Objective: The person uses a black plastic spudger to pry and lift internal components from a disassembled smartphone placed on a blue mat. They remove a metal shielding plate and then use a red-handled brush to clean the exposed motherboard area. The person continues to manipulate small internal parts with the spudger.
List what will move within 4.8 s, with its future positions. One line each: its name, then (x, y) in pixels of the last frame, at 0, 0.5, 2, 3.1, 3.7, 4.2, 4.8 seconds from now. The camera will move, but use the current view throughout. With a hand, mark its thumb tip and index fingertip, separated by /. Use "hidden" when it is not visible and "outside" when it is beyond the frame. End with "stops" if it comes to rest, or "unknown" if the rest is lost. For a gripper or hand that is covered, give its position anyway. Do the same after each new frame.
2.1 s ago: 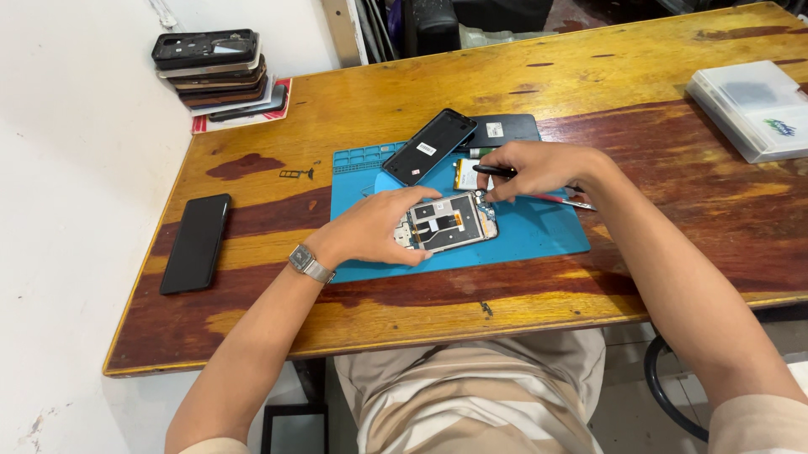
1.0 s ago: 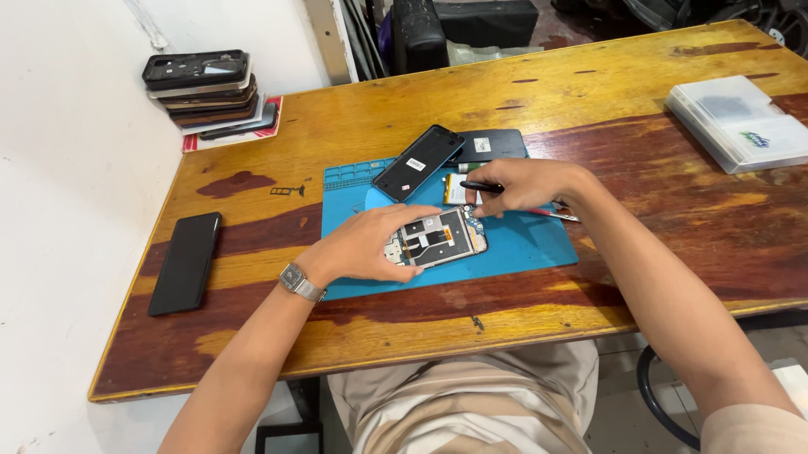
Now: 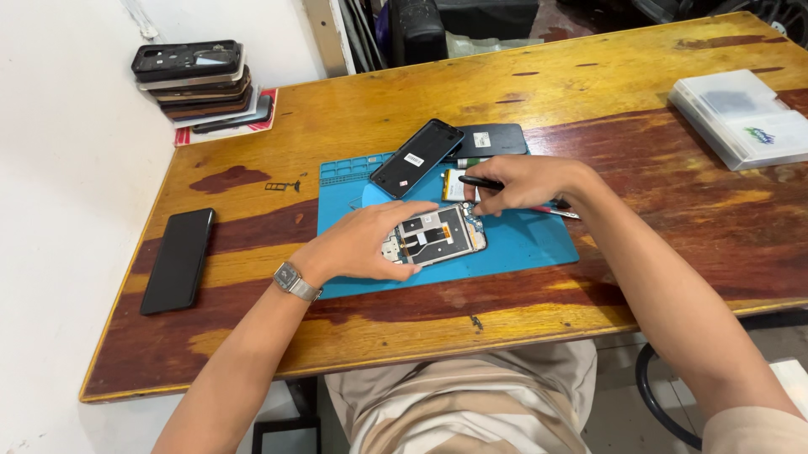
black cleaning brush: (490, 184) (489, 185) (516, 122) (487, 191) (487, 191) (480, 196) (476, 199)
right hand: (473, 215)/(477, 205) (474, 215)/(479, 207) (528, 68)/(511, 99) (474, 216)/(473, 216) (467, 216)/(476, 218) (478, 259)/(454, 197) (481, 251)/(460, 200)

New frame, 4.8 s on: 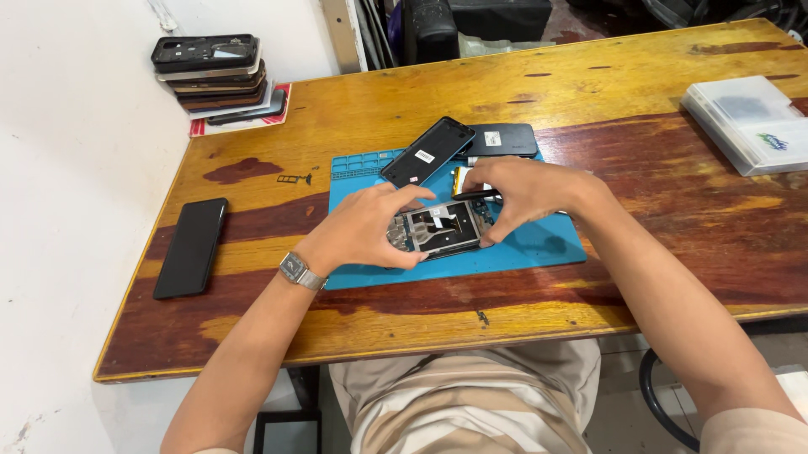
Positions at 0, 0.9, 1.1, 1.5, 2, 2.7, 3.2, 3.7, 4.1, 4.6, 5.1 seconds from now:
black cleaning brush: (487, 194) (500, 154) (500, 163) (499, 176) (460, 209) (551, 135) (544, 126) (533, 134) (530, 142) (555, 146) (555, 146)
phone midframe chassis: (439, 227) (433, 164) (428, 154) (406, 153) (366, 108) (396, 113) (422, 137) (433, 156) (414, 187) (407, 190) (408, 210)
phone display panel: hidden (436, 236) (436, 236) (436, 236) (436, 239) (489, 148) (513, 139) (503, 144) (497, 146) (480, 141) (480, 141)
phone motherboard: (398, 233) (387, 158) hidden hidden hidden hidden hidden hidden hidden hidden hidden
small black shielding plate: (500, 189) (500, 189) (500, 189) (500, 189) (500, 189) (500, 189) (500, 189) (500, 189) (500, 189) (500, 189) (485, 200)
left hand: (419, 258)/(431, 198) (407, 204)/(375, 114) (398, 177)/(377, 124) (339, 133)/(352, 148) (306, 123)/(326, 137) (342, 136)/(355, 152) (366, 146)/(378, 163) (375, 150)/(385, 167) (368, 149)/(371, 177) (366, 155)/(360, 185) (379, 183)/(377, 170)
right hand: (490, 247)/(471, 195) (469, 200)/(462, 156) (474, 187)/(466, 186) (472, 173)/(469, 177) (460, 265)/(452, 210) (515, 143)/(521, 151) (519, 130)/(530, 147) (521, 145)/(532, 137) (522, 155)/(529, 138) (531, 207)/(531, 196) (519, 217)/(517, 203)

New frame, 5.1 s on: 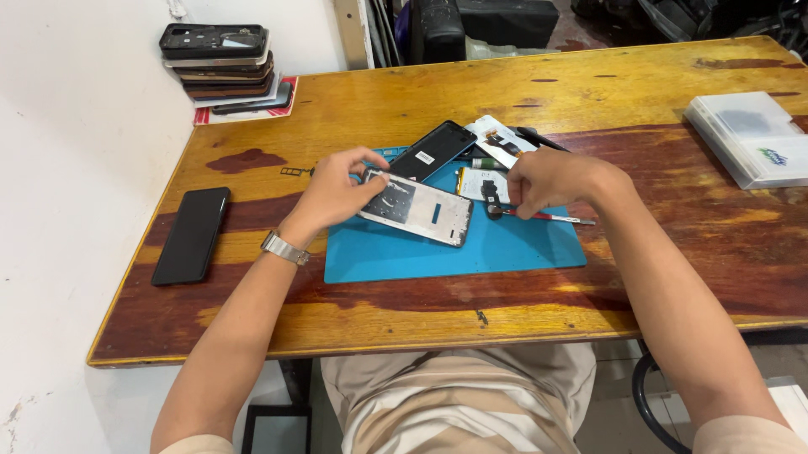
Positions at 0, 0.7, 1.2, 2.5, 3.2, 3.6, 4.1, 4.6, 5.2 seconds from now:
phone midframe chassis: (414, 208) (432, 230) (437, 230) (436, 230) (423, 194) (420, 194) (418, 198) (416, 207) (433, 189)
red-handled metal pry tool: (543, 216) (489, 137) (461, 164) (458, 172) (453, 169) (444, 159) (425, 176) (434, 198) (467, 191)
phone motherboard: hidden hidden hidden hidden (400, 229) (400, 229) (400, 229) (404, 242) (410, 210)
small black shielding plate: (492, 201) (427, 178) (427, 178) (427, 178) hidden hidden hidden hidden hidden
left hand: (387, 179)/(385, 166) (407, 263)/(399, 208) (412, 267)/(402, 212) (411, 265)/(401, 213) (419, 211)/(411, 136) (416, 216)/(415, 155) (412, 222)/(410, 162) (388, 272)/(405, 208) (410, 216)/(408, 209)
right hand: (524, 220)/(522, 206) (487, 139)/(490, 124) (460, 164)/(462, 150) (457, 170)/(456, 155) (453, 172)/(457, 160) (450, 174)/(453, 171) (429, 231)/(424, 177) (434, 245)/(429, 187) (447, 216)/(435, 179)

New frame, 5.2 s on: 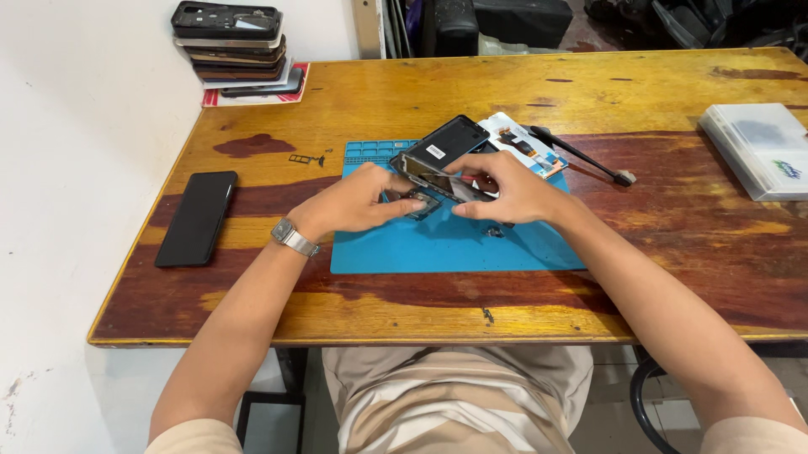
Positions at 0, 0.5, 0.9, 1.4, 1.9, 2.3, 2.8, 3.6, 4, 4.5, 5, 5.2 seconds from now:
phone midframe chassis: (444, 184) (469, 194) (462, 190) (456, 192) (448, 203) stops
red-handled metal pry tool: (480, 188) hidden hidden hidden hidden (490, 118) (500, 122) (497, 127) (497, 132) (492, 134) (478, 142) (489, 135)
phone motherboard: (422, 204) (420, 191) (409, 176) (410, 167) (410, 171) stops
left hand: (420, 211)/(419, 203) (426, 195)/(425, 198) (425, 174)/(405, 177) (423, 163)/(418, 165) (427, 167)/(415, 180) (431, 170)/(413, 181) (431, 170)/(412, 180) (429, 173)/(414, 180) stops
right hand: (457, 212)/(446, 174) (466, 192)/(457, 211) (464, 176)/(433, 200) (462, 178)/(437, 201) (459, 175)/(468, 197) (487, 130)/(478, 137) (491, 123)/(485, 127) (480, 130)/(474, 132) (476, 135)/(469, 138) (481, 134)/(471, 139) (478, 134)/(468, 147) (487, 125)/(476, 138)

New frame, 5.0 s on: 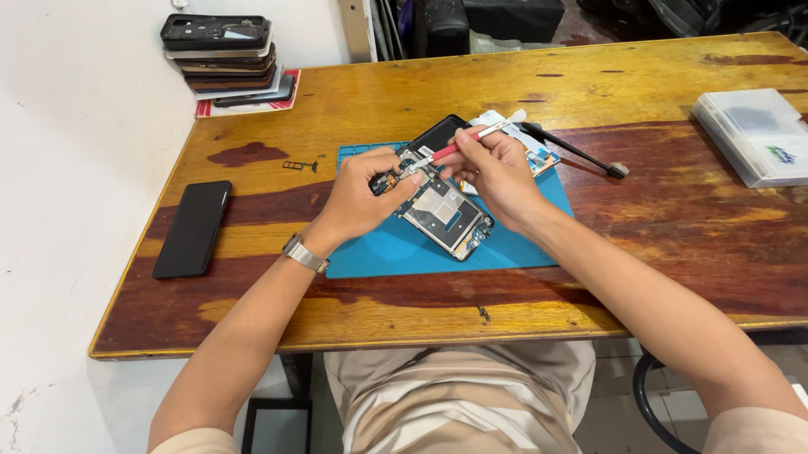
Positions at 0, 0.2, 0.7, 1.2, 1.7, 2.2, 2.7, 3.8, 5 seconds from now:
black cleaning brush: (574, 150) (574, 150) (574, 150) (574, 150) (574, 150) (574, 150) (574, 150) (548, 126) (455, 154)
phone midframe chassis: (438, 208) (437, 208) (436, 207) (433, 208) (435, 205) (434, 186) (439, 226) stops
red-handled metal pry tool: (465, 143) (475, 135) (468, 157) (461, 180) hidden hidden hidden (455, 193) (455, 193)
phone motherboard: (400, 177) (400, 177) (400, 176) (401, 175) (401, 174) (386, 156) (330, 150) (374, 168) (406, 164)
left hand: (419, 180)/(402, 187) (419, 181)/(401, 187) (418, 179)/(401, 185) (416, 186)/(399, 185) (419, 177)/(412, 181) (378, 137)/(399, 157) (277, 116)/(347, 156) (391, 157)/(395, 154) (384, 152)/(410, 152)
right hand: (465, 134)/(455, 148) (472, 125)/(462, 139) (440, 174)/(434, 159) (438, 183)/(435, 172) (444, 177)/(443, 160) (435, 223)/(451, 154) (454, 255)/(431, 198) (544, 129)/(555, 126) (460, 162)/(468, 161)

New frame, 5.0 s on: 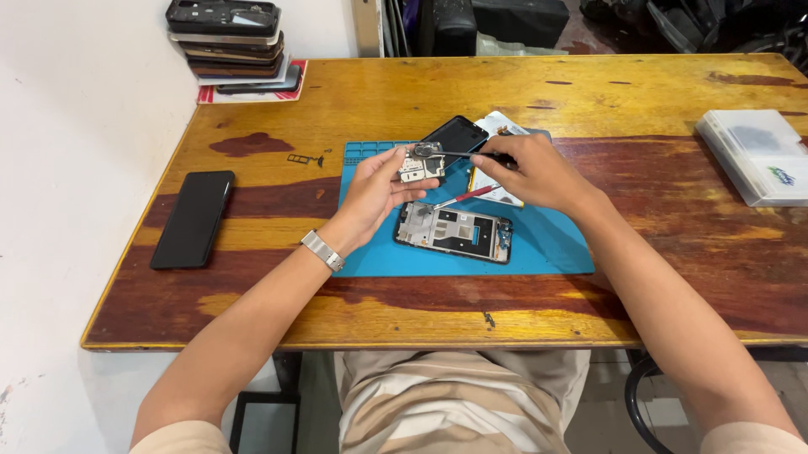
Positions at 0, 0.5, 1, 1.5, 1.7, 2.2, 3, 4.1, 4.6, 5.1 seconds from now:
right hand: (475, 163)/(482, 163) (479, 155)/(499, 151) (478, 161)/(498, 162) (475, 161)/(499, 161) (474, 167)/(496, 163) (476, 164)/(501, 161) (476, 166)/(500, 164) (474, 167)/(497, 162) (470, 167)/(491, 170) (466, 168)/(489, 173)

